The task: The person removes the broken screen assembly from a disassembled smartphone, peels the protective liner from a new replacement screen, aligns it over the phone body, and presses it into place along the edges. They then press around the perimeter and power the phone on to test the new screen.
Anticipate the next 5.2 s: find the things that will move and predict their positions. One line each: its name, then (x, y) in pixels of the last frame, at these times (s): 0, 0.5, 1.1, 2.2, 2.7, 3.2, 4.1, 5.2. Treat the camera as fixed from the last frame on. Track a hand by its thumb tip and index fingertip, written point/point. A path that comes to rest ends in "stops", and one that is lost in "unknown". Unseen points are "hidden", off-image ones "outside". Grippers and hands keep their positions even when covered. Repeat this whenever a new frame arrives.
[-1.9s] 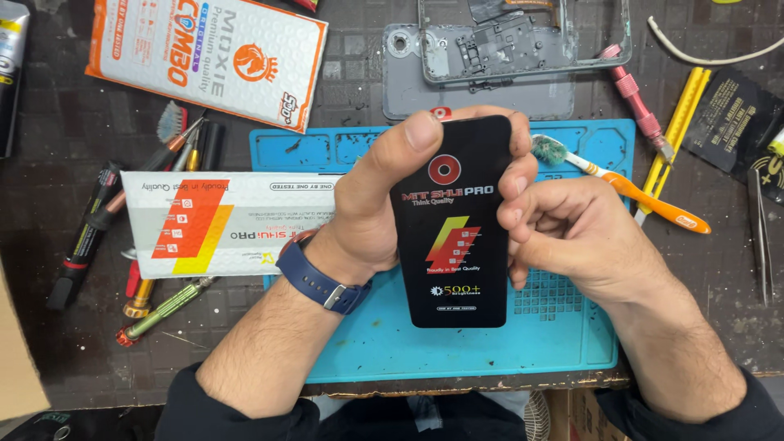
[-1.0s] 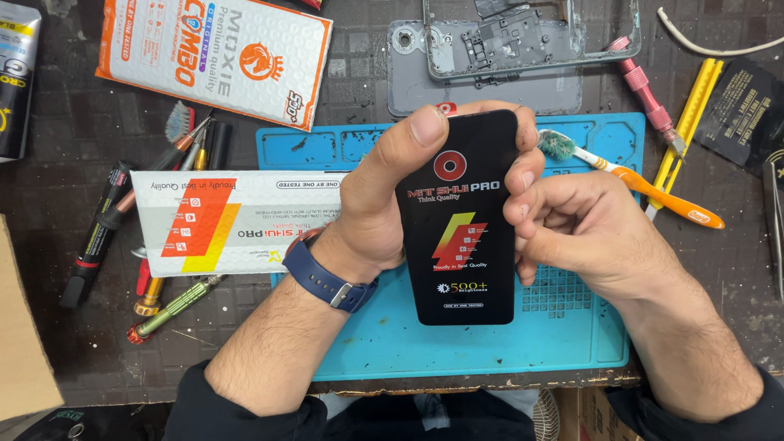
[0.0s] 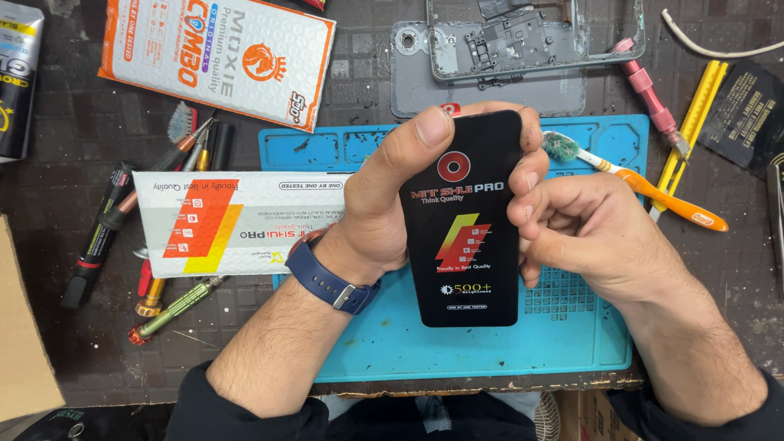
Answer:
black replacement screen with printed film: (463, 219) (463, 220) (464, 219) (464, 220) (465, 220) (459, 226) (453, 231) (461, 225)
left hand: (428, 114)/(525, 158) (427, 116)/(527, 158) (432, 113)/(524, 157) (429, 115)/(516, 161) (421, 119)/(514, 166) (390, 152)/(503, 168) (405, 173)/(498, 169) (382, 177)/(478, 172)
right hand: (523, 240)/(518, 224) (523, 236)/(518, 223) (524, 240)/(519, 221) (525, 237)/(520, 223) (526, 236)/(519, 224) (525, 250)/(514, 237) (520, 255)/(521, 255) (674, 187)/(662, 180)

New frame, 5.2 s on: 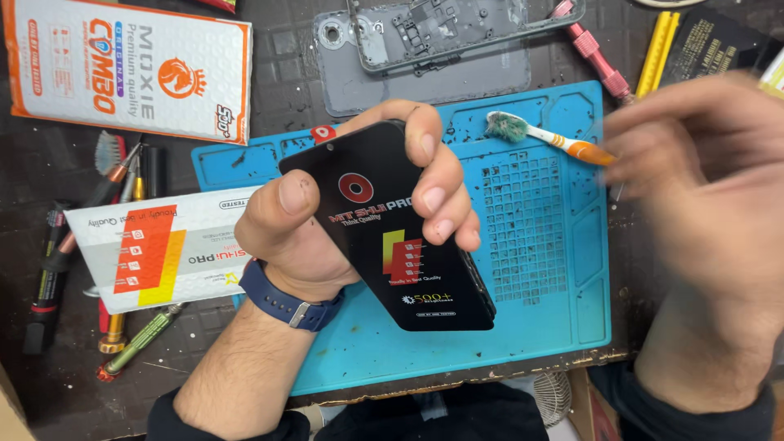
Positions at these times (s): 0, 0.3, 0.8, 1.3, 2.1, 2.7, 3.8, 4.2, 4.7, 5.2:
black replacement screen with printed film: (393, 228) (363, 241) (370, 246) (383, 242) (389, 239) (392, 237) (404, 229) (415, 227) (420, 227) (425, 224)
phone body with exposed battery: (404, 223) (376, 233) (381, 238) (393, 236) (398, 233) (399, 231) hidden hidden hidden hidden
metal tweezers: hidden (748, 180) (737, 276) (585, 269) (591, 268) (590, 267) (587, 262) (578, 255) (567, 249) (567, 245)
left hand: (291, 191)/(412, 167) (203, 166)/(341, 169) (215, 178)/(351, 181) (246, 192)/(370, 194) (274, 191)/(384, 189) (288, 192)/(395, 186) (334, 172)/(424, 175) (373, 156)/(459, 161) (398, 146)/(476, 165) (410, 132)/(480, 150)
right hand: (634, 152)/(623, 145) (753, 221)/(733, 213) (751, 263)/(741, 260) (546, 281)/(550, 273) (547, 277)/(555, 267) (546, 274)/(554, 267) (549, 262)/(561, 261) (552, 251)/(558, 249) (551, 244)/(553, 238) (552, 237)/(550, 231)

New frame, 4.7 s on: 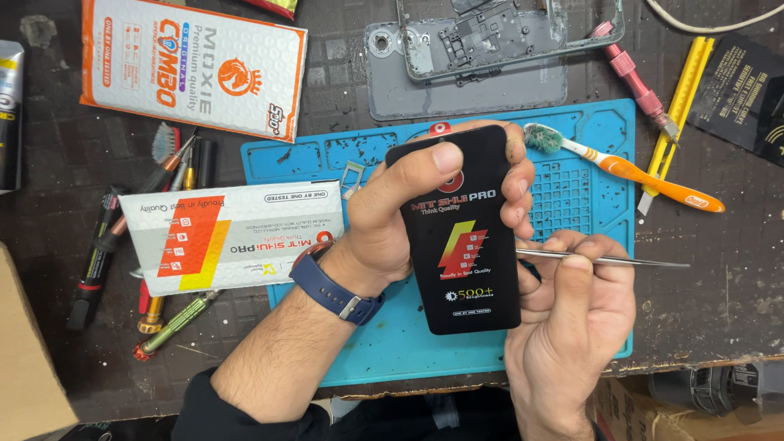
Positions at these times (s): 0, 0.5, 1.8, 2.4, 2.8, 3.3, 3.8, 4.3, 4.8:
left hand: (445, 153)/(512, 175) (455, 140)/(517, 161) stops

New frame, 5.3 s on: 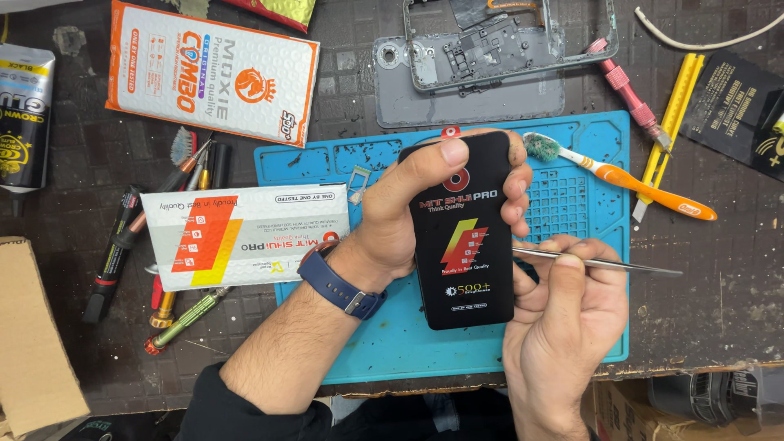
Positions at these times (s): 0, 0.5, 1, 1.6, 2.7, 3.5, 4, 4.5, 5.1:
black replacement screen with printed film: (458, 230) (461, 222) (461, 217) (548, 235) (595, 226) (593, 229) (595, 229) (595, 229) (587, 227)
phone body with exposed battery: hidden hidden hidden (463, 215) (480, 219) stops
metal tweezers: (597, 262) (609, 347) (515, 256) (573, 285) (605, 258) (614, 264) (614, 264) (615, 265) (606, 266)
left hand: (453, 147)/(515, 170) (429, 146)/(502, 164) (434, 141)/(503, 150) (415, 114)/(512, 118) (486, 242)/(456, 112) (481, 269)/(465, 118) (472, 267)/(457, 115) (472, 267)/(466, 120) (474, 265)/(470, 118)
right hand: (567, 255)/(569, 250) (523, 316)/(590, 287) (427, 288)/(524, 216) (481, 318)/(565, 234) (540, 330)/(590, 228) (539, 334)/(587, 228) (540, 335)/(586, 230) (539, 335)/(587, 231) (532, 333)/(582, 233)

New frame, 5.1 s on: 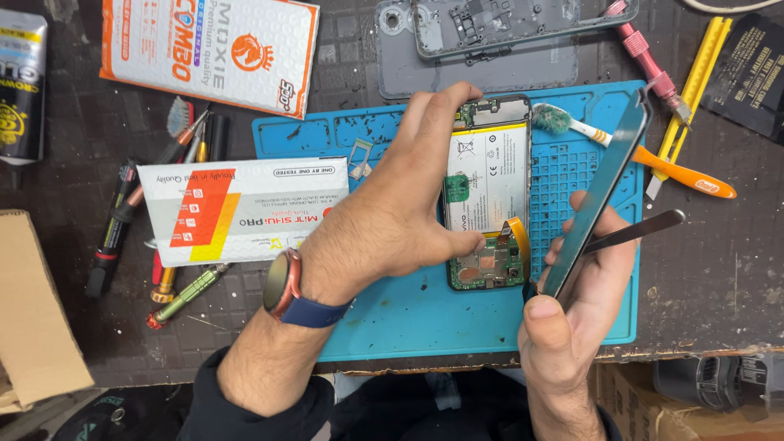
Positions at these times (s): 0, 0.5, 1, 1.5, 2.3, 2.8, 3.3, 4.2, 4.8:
black replacement screen with printed film: (595, 200) (596, 199) (541, 207) (486, 201) (486, 207) (467, 214) (443, 231) (452, 226) (456, 222)
phone body with exposed battery: (489, 192) (489, 192) (479, 199) hidden hidden hidden hidden (454, 220) (458, 217)
metal tweezers: (614, 239) (620, 242) (574, 254) (523, 242) (526, 252) (537, 246) (692, 236) (639, 277) (639, 275)
left hand: (479, 240)/(475, 87) (479, 241)/(477, 89) (450, 180)/(468, 93) (442, 95)/(475, 104) (493, 148)/(490, 116) (455, 152)/(472, 127) (371, 180)/(439, 130) (401, 208)/(451, 140) (421, 202)/(458, 142)
right hand: (537, 305)/(590, 207) (532, 304)/(592, 210) (472, 280)/(574, 208) (440, 261)/(544, 199) (445, 272)/(546, 203) (445, 298)/(558, 216) (647, 264)/(620, 240) (600, 286)/(590, 280) (591, 275)/(587, 272)

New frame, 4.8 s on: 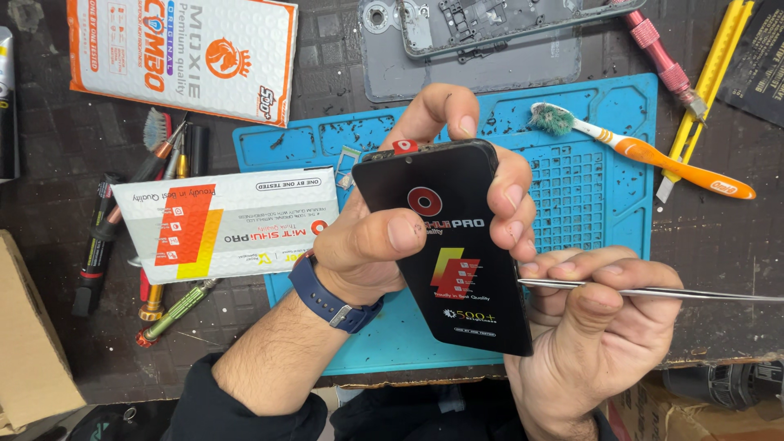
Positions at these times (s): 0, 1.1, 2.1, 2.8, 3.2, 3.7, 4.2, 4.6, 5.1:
black replacement screen with printed film: (448, 247) (454, 242) (464, 234) stops
metal tweezers: (653, 292) (652, 286) (633, 264) (632, 257) (633, 256) (634, 256) (634, 255) (634, 256) (648, 258)
left hand: (406, 232)/(450, 154) (433, 201)/(463, 147) (467, 158)/(482, 129) (471, 146)/(489, 120) (471, 147)/(489, 121) (471, 144)/(489, 122) (457, 137)/(490, 123) (448, 128)/(490, 124) (459, 136)/(500, 133)
right hand: (599, 293)/(596, 285) (594, 276)/(597, 270) (592, 252)/(594, 244) (591, 243)/(595, 238) (590, 241)/(592, 237) (591, 240)/(591, 236) (591, 239)/(592, 236) (589, 241)/(591, 237) (625, 246)/(613, 245)

